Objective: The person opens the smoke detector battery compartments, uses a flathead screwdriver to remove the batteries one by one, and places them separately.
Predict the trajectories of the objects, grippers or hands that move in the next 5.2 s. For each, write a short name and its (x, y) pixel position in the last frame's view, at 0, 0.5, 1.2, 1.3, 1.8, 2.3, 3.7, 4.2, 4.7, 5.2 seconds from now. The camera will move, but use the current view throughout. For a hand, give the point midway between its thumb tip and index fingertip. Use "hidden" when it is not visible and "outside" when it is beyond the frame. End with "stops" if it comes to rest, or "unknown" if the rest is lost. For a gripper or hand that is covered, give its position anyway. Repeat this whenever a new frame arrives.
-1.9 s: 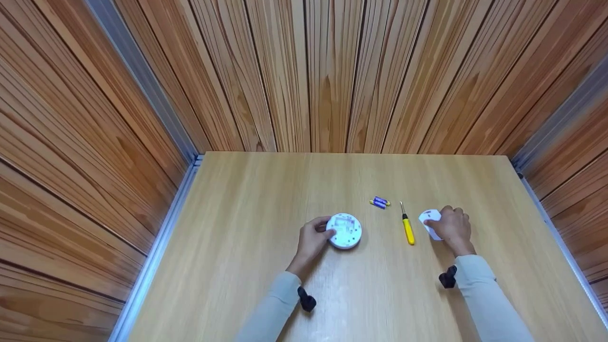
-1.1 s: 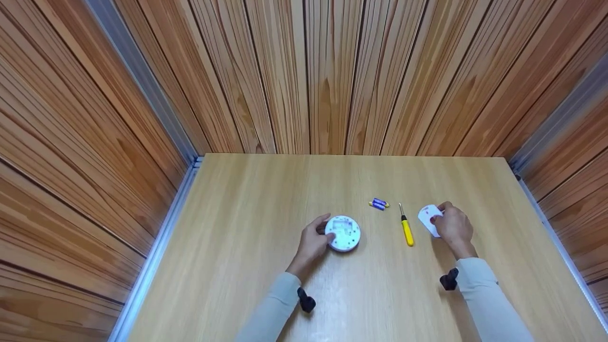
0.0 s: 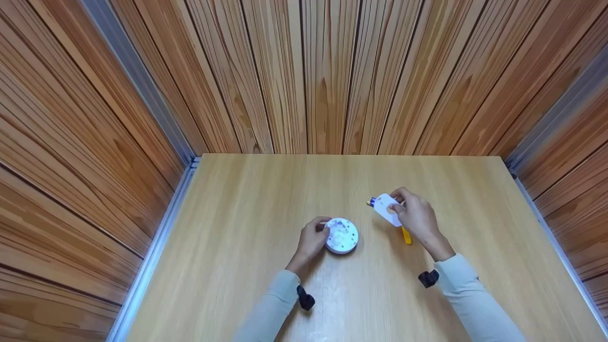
white plastic cover plate: (387, 209) (372, 212) (354, 221) (352, 222) (347, 228) stops
right hand: (395, 202) (380, 204) (361, 213) (359, 215) (354, 218) (353, 224) (358, 230) stops

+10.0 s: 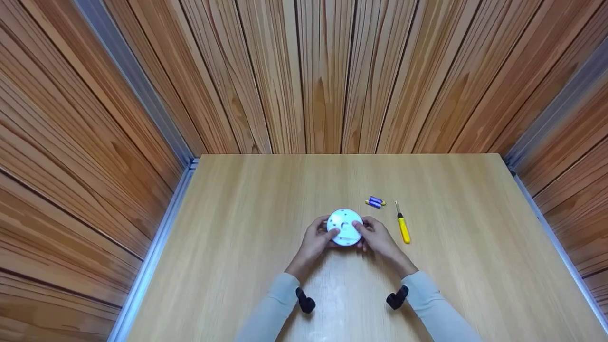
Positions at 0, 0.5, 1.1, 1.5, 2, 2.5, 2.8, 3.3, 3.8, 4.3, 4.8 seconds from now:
round white smoke detector: (344, 227) (344, 229) (344, 226) (345, 222) (345, 216) (348, 209) (348, 206) (345, 209) stops
white plastic cover plate: (345, 226) (344, 227) (344, 225) (345, 223) (345, 218) (346, 213) (345, 212) hidden hidden hidden hidden
left hand: (340, 223) (338, 222) (339, 221) (341, 217) (339, 210) (331, 206) stops
right hand: (359, 223) (358, 225) (358, 223) (358, 218) (360, 213) (362, 209) (362, 208) (358, 212) (356, 216) (359, 216) (362, 203)

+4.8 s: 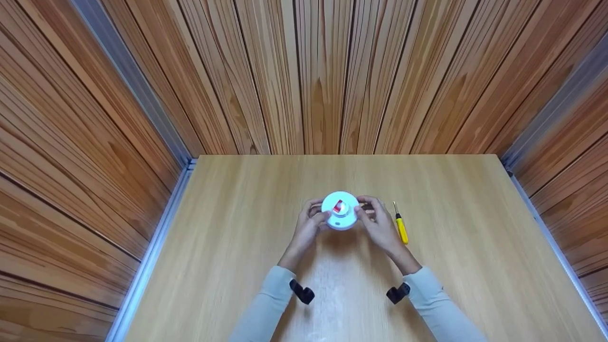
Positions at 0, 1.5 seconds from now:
round white smoke detector: (340, 210) (341, 228)
left hand: (331, 206) (335, 223)
right hand: (360, 204) (358, 224)

